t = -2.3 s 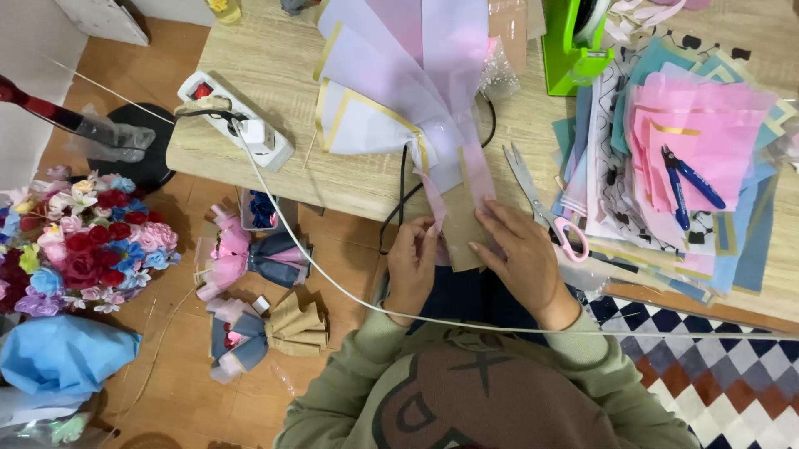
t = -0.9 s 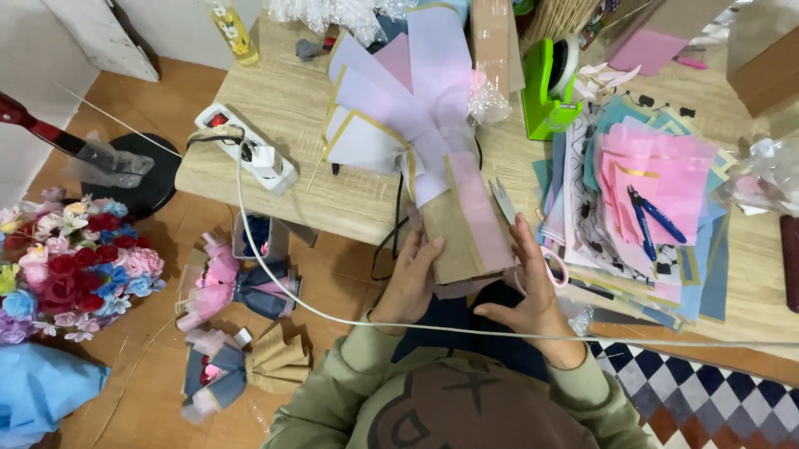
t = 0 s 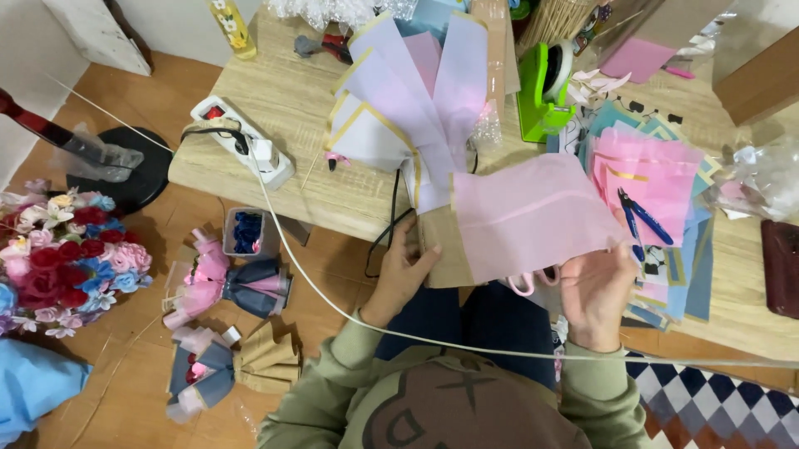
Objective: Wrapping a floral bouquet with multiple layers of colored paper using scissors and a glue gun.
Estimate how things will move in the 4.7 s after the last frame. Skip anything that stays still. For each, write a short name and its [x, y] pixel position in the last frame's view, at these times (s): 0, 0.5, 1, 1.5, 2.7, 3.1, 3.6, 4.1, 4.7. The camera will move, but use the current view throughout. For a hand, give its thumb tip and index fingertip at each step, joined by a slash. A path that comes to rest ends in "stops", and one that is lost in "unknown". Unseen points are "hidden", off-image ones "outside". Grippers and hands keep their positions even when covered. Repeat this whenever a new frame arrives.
translucent pink sheet with gold edge: [531, 218] [528, 228] [503, 244] [501, 247] [500, 258] [505, 258] [508, 285] [536, 264] [585, 323]
left hand: [439, 248]/[417, 214] [431, 220]/[436, 205] [433, 193]/[450, 168] [432, 191]/[452, 168] [435, 193]/[455, 167] [437, 195]/[457, 169] [438, 192]/[455, 164] [444, 201]/[452, 177] [442, 218]/[456, 194]
right hand: [621, 238]/[609, 203] [589, 228]/[589, 196] [552, 277]/[559, 267] [537, 300]/[540, 297] [529, 321]/[527, 322] [538, 327]/[540, 326] [553, 344]/[562, 348] [600, 289]/[624, 273] [674, 325]/[709, 313]

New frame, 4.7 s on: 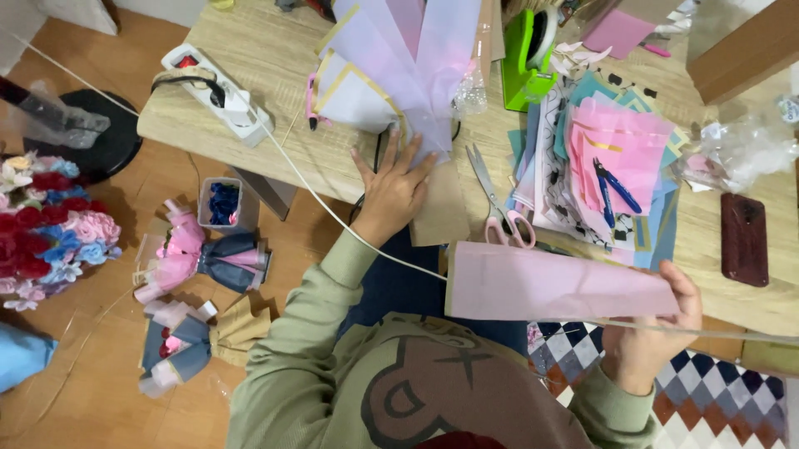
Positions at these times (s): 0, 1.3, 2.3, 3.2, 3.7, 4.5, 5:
translucent pink sheet with gold edge: [556, 283] [527, 247] [562, 176] [548, 187] [539, 196] [545, 140] [537, 176]
left hand: [423, 181]/[437, 157] [488, 200]/[503, 179] [561, 197]/[564, 188] [553, 228]/[548, 192] [550, 235]/[549, 199] [554, 213]/[541, 204] [548, 209]/[535, 200]
right hand: [637, 281]/[668, 270] [557, 220]/[555, 201] [617, 235]/[676, 226] [575, 237]/[578, 230] [597, 225]/[590, 228] [572, 231]/[571, 224] [591, 223]/[586, 217]

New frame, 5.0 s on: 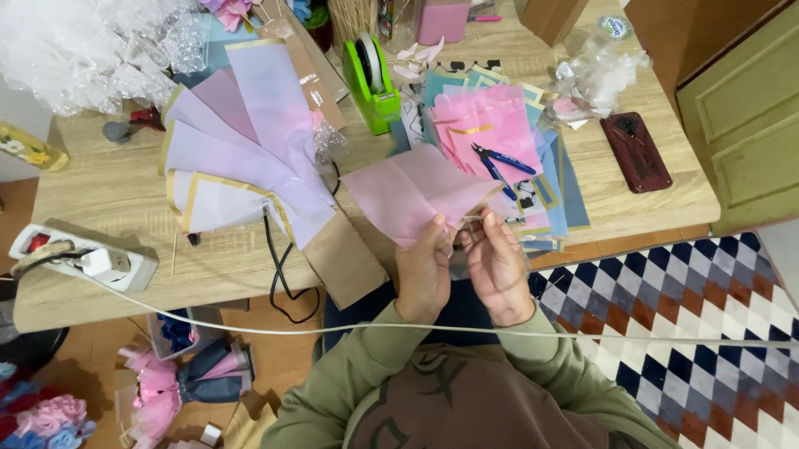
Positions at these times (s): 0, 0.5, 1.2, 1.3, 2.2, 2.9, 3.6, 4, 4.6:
translucent pink sheet with gold edge: [421, 193] [382, 192] [379, 182] [382, 182] [379, 191] [406, 186] [429, 204] [461, 220] [487, 207]
left hand: [445, 219]/[431, 215] [420, 223]/[420, 226] [421, 214]/[422, 212] [421, 213]/[431, 217] [421, 220]/[431, 227] [433, 236]/[418, 258] [443, 257]/[459, 236] [450, 294]/[463, 256] [441, 206]/[437, 196]
right hand: [488, 215]/[480, 212] [621, 87]/[629, 75] [583, 108]/[630, 57] [579, 106]/[636, 55] [576, 117]/[614, 63] [603, 77]/[610, 56] [453, 238]/[457, 206] [514, 218]/[524, 172] [539, 213]/[549, 174]

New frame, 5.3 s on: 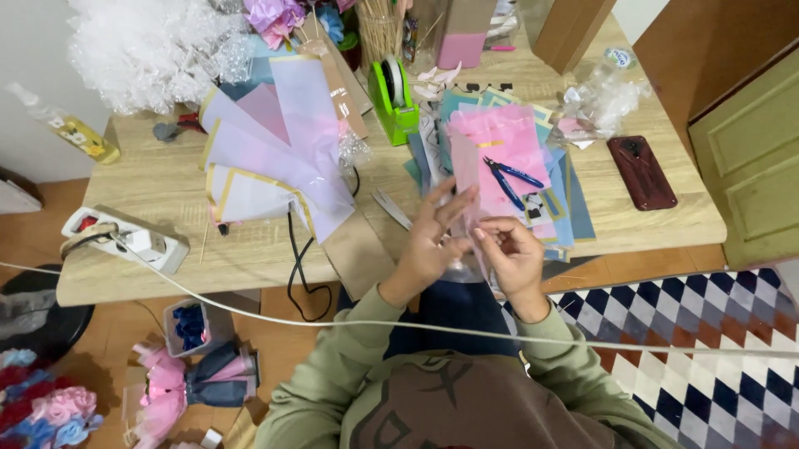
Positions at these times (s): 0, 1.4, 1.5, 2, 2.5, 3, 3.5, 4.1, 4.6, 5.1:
translucent pink sheet with gold edge: [468, 193] [506, 220] [487, 224] [487, 223] [497, 217] [454, 261] [443, 248] [407, 224] [411, 220] [403, 213]
left hand: [466, 220]/[446, 192] [465, 245]/[484, 234] [466, 242]/[488, 237] [470, 244]/[484, 237] [461, 244]/[470, 237] [437, 235]/[439, 232] [407, 211]/[408, 204] [359, 189]/[358, 181] [358, 195]/[356, 187] [345, 188]/[345, 183]
right hand: [476, 230]/[479, 221] [501, 221]/[495, 226] [501, 223]/[492, 225] [502, 220]/[493, 222] [490, 216]/[484, 222] [477, 220]/[481, 220] [499, 208]/[506, 211] [554, 179]/[559, 180] [663, 101]/[661, 99] [580, 111]/[612, 69]

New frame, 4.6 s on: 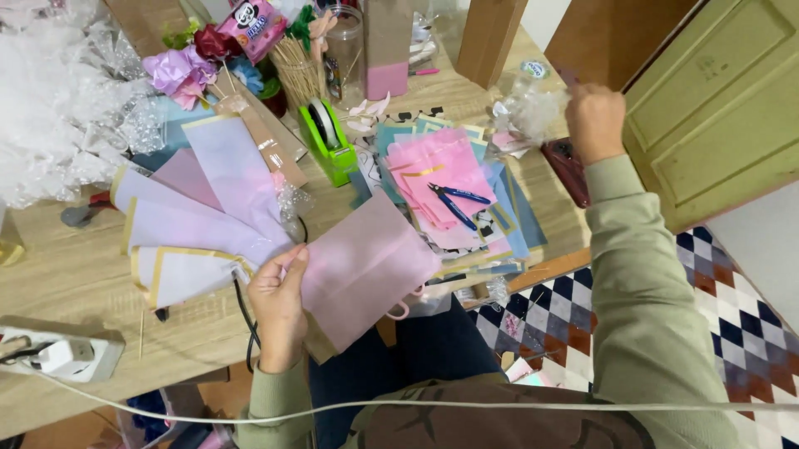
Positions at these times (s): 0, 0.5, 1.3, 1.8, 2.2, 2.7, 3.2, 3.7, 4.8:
translucent pink sheet with gold edge: [365, 268] [354, 262] [341, 234] [413, 216] [429, 214] [440, 252] [380, 256] [373, 205] [348, 240]
stack of colored wrapping papers: [441, 185] [441, 185] [441, 185] [441, 185] [441, 185] [441, 185] [441, 185] [461, 172] [448, 175]
left hand: [303, 253]/[300, 244] [288, 248]/[287, 242] [269, 247]/[269, 238] [364, 271]/[305, 242] [383, 280]/[314, 251] [398, 266]/[347, 214] [341, 276]/[321, 248] [323, 238]/[307, 214] [320, 253]/[296, 227]
right hand: [579, 108]/[577, 106] [508, 126]/[528, 85] [448, 203]/[428, 216] [424, 231]/[431, 212] [443, 239]/[454, 219] [450, 272]/[447, 247] [444, 280]/[438, 245] [450, 220]/[451, 189] [448, 253]/[439, 197]

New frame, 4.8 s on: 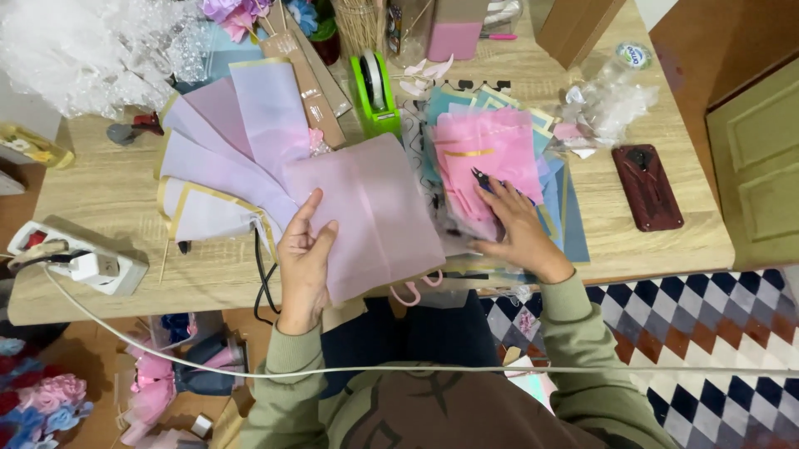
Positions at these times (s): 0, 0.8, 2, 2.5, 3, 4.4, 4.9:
lavender paper bouquet wrap on cardboard: [252, 181] [252, 181] [252, 181] [252, 181] [258, 175] [279, 183] [264, 181]
translucent pink sheet with gold edge: [365, 218] [350, 244] [454, 186] [449, 192] hidden hidden hidden
stack of colored wrapping papers: [489, 168] [473, 162] [551, 129] [493, 148] [456, 171] [433, 179] [433, 179]
blue-handled cutting pliers: [487, 185] [475, 181] hidden hidden [465, 207] [454, 212] [454, 212]
left hand: [333, 227]/[313, 194] [320, 253]/[310, 216] [420, 183]/[411, 151] [444, 180]/[427, 134] [339, 231]/[323, 221] [284, 231]/[261, 187] [262, 231]/[237, 204]
right hand: [469, 253]/[474, 189] [464, 235]/[469, 179] [563, 179]/[566, 175] [502, 196]/[501, 180] [456, 237]/[465, 191] [280, 231]/[278, 227] [296, 198]/[295, 202]

